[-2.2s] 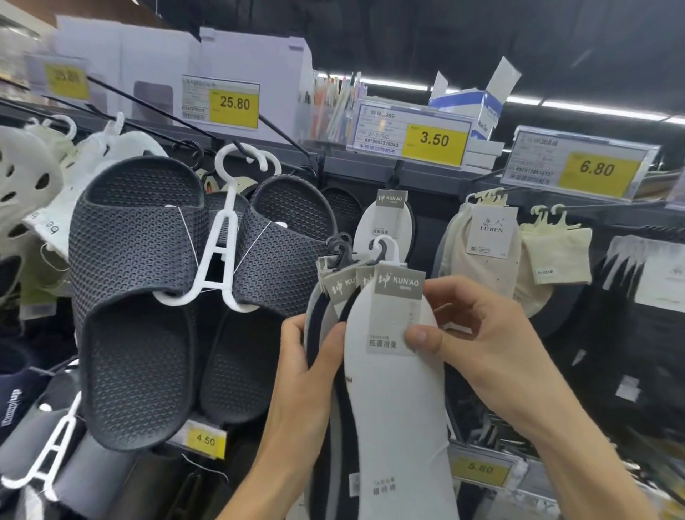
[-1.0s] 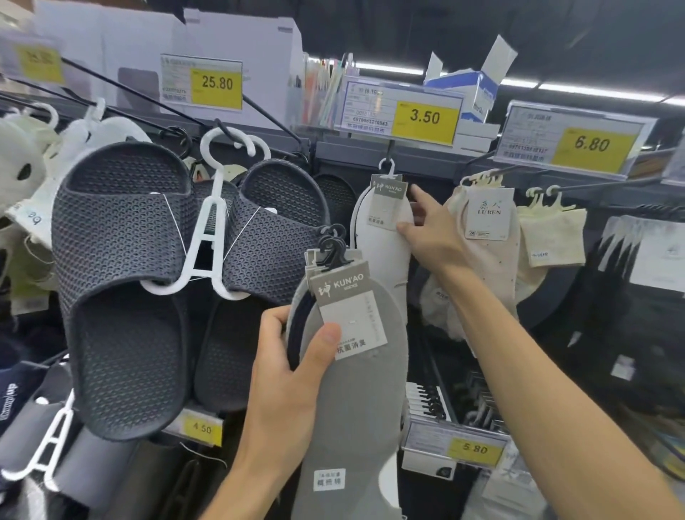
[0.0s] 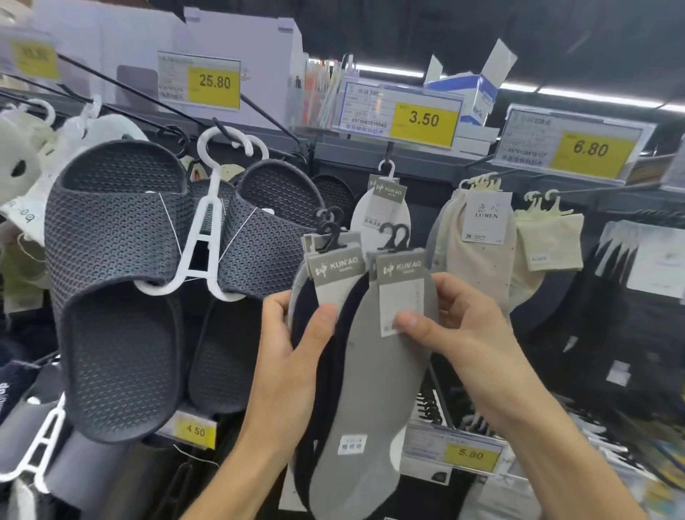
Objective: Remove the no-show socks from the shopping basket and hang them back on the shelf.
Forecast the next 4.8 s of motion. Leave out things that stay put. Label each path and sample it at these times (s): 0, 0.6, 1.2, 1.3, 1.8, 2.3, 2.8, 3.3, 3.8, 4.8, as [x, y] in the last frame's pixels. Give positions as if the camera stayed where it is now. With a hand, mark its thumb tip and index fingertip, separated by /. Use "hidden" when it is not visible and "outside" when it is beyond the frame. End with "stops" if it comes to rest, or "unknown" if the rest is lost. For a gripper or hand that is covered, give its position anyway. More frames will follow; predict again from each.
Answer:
light gray no-show socks: [375, 386] [399, 264] [375, 243] [375, 243] [375, 243] [375, 243] [375, 243] hidden hidden hidden
navy no-show socks: [319, 375] [322, 403] [326, 398] [330, 400] [367, 392] [382, 383] [417, 267] [384, 251] [389, 236] [389, 236]
charcoal no-show socks with white heel: hidden hidden hidden hidden hidden [335, 378] [345, 391] [343, 391] [368, 391] [411, 324]
left hand: [326, 306]/[317, 301] [298, 310]/[300, 309] [297, 315]/[301, 310] [306, 314]/[306, 308] [331, 311]/[337, 314] [355, 316]/[352, 297] [324, 303]/[319, 295] [330, 303]/[323, 292] [332, 289]/[356, 276] [287, 287]/[304, 257]
right hand: [402, 318]/[399, 289] [407, 201]/[415, 173] [392, 240]/[409, 205] [346, 311]/[369, 265] [378, 331]/[397, 282] [391, 341]/[406, 309] [427, 204]/[446, 159] [399, 218]/[416, 169] [364, 322]/[386, 269] [437, 248]/[452, 218]

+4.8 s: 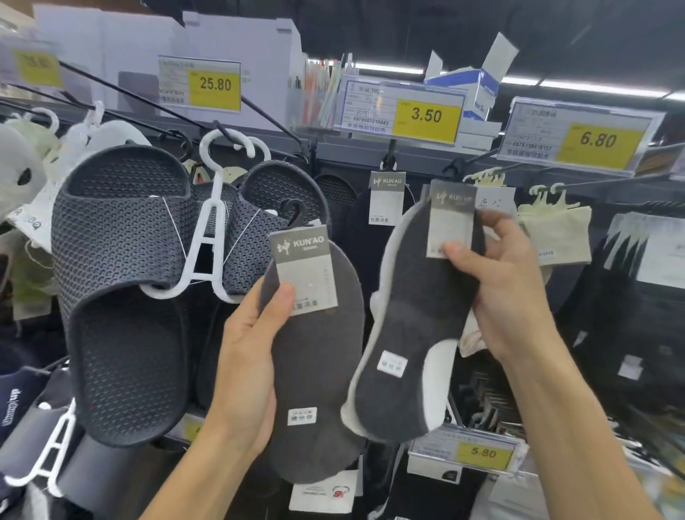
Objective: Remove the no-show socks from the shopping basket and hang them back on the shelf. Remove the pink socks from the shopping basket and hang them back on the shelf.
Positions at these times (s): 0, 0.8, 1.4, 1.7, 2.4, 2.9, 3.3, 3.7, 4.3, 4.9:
charcoal no-show socks with white heel: [417, 322] [391, 254] [361, 249] [361, 249] [361, 249] hidden hidden hidden hidden hidden
dark gray no-show socks: [316, 362] [339, 371] [352, 367] [399, 302] [384, 266] hidden hidden hidden hidden hidden
left hand: [293, 288]/[309, 257] [327, 291]/[347, 268] [347, 283]/[367, 272] [371, 343]/[375, 325] [369, 375]/[362, 392] outside unknown
right hand: [442, 245]/[457, 214] [397, 219]/[411, 173] [369, 294]/[371, 248] [423, 227]/[433, 197] [402, 221]/[412, 179] outside unknown

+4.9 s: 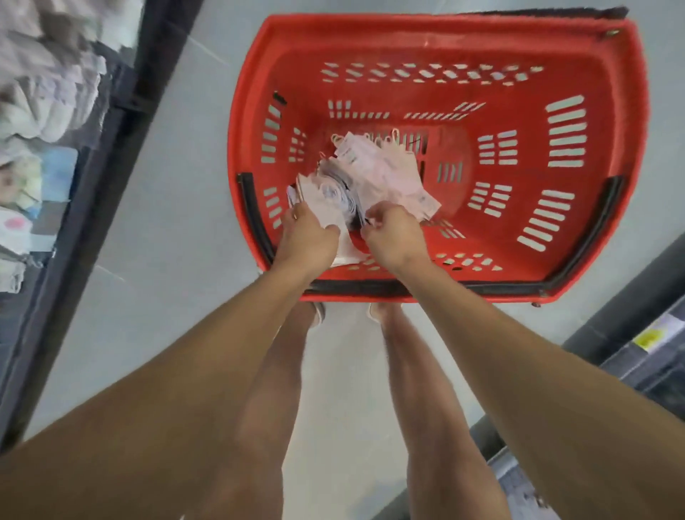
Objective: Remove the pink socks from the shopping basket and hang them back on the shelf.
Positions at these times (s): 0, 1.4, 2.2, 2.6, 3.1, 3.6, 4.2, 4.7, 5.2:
pink cuffed socks: [383, 180] [383, 180] [384, 201] [391, 200] [397, 214] [389, 193] hidden hidden hidden
left hand: [329, 226]/[304, 207] [349, 178]/[329, 152] [374, 131]/[379, 142] [374, 150]/[382, 166] [389, 196]/[390, 198] [380, 218]/[379, 217] unknown
right hand: [367, 228]/[368, 216] [388, 176]/[389, 182] [372, 165]/[402, 151] [376, 154]/[409, 162] [382, 184]/[408, 178] [406, 181]/[425, 152] unknown

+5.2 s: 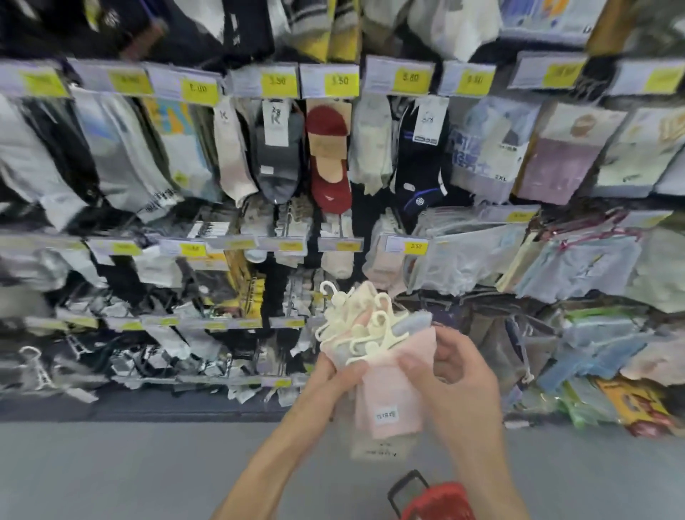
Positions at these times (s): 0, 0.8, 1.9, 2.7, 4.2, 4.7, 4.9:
pink cuffed socks: [393, 386] [181, 306] [15, 115] outside outside stops
gray socks with cartoon print: [407, 324] [231, 245] outside outside outside outside outside
cream cuffed socks: [353, 303] [128, 230] outside outside outside outside outside
left hand: [371, 369]/[358, 329] [148, 284]/[178, 265] outside outside outside outside outside
right hand: [399, 360]/[421, 335] [200, 287]/[224, 256] [9, 62]/[9, 27] outside outside outside outside

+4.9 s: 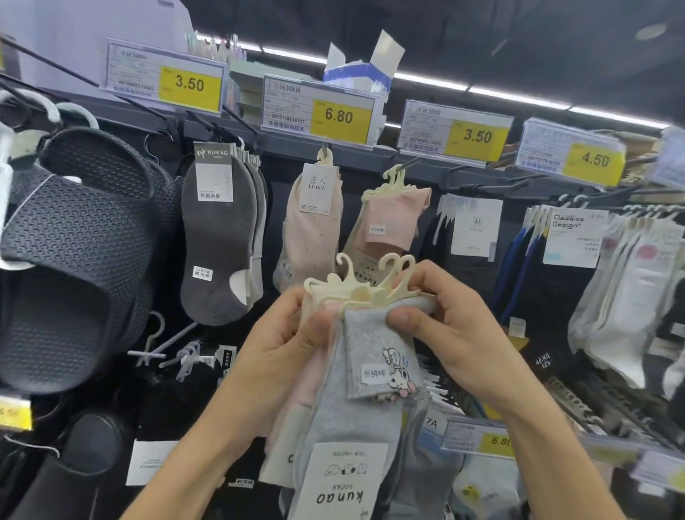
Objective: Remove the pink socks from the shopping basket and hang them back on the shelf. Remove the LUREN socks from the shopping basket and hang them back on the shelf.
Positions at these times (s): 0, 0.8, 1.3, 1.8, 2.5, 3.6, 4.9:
gray socks with cartoon print: [362, 391] [382, 234] [390, 238] [389, 216] hidden hidden hidden
cream cuffed socks: [317, 295] [309, 341] [326, 330] [403, 268] [438, 278] hidden hidden
left hand: [329, 303]/[345, 306] [296, 285]/[309, 296] [316, 274]/[326, 286] [326, 319]/[341, 307] [500, 453]/[499, 460] unknown
right hand: [386, 312]/[392, 303] [409, 188]/[425, 163] [425, 204]/[421, 181] [442, 220]/[447, 189] [528, 377]/[534, 320] unknown

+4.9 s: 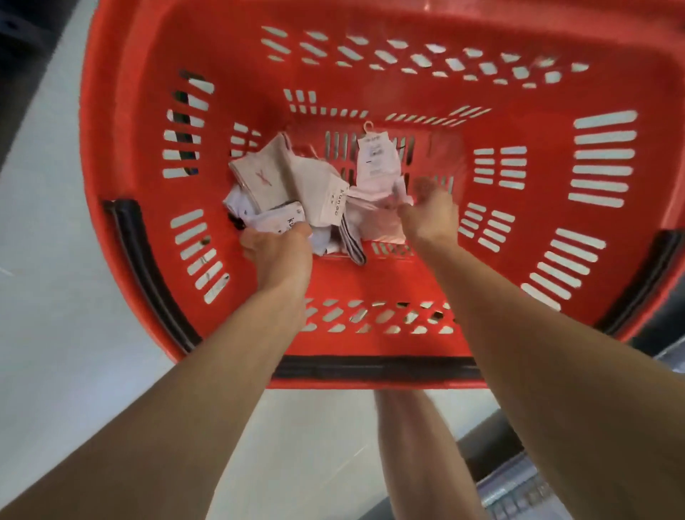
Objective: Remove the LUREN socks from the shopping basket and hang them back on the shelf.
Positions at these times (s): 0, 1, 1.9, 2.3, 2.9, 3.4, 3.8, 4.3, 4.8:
bunch of pale LUREN socks: [380, 193] [370, 196] [336, 230] [316, 250] [281, 223] hidden hidden hidden hidden
off-white socks with pink bow: [289, 180] [289, 180] [289, 180] [289, 180] [334, 146] hidden hidden hidden hidden
left hand: [307, 228]/[265, 232] [321, 226]/[292, 231] [360, 190]/[341, 201] [304, 224]/[301, 215] [287, 202]/[254, 155] unknown
right hand: [404, 200]/[407, 189] [345, 212]/[372, 189] [340, 253]/[331, 240] [349, 186]/[317, 176] [365, 166]/[346, 159] unknown

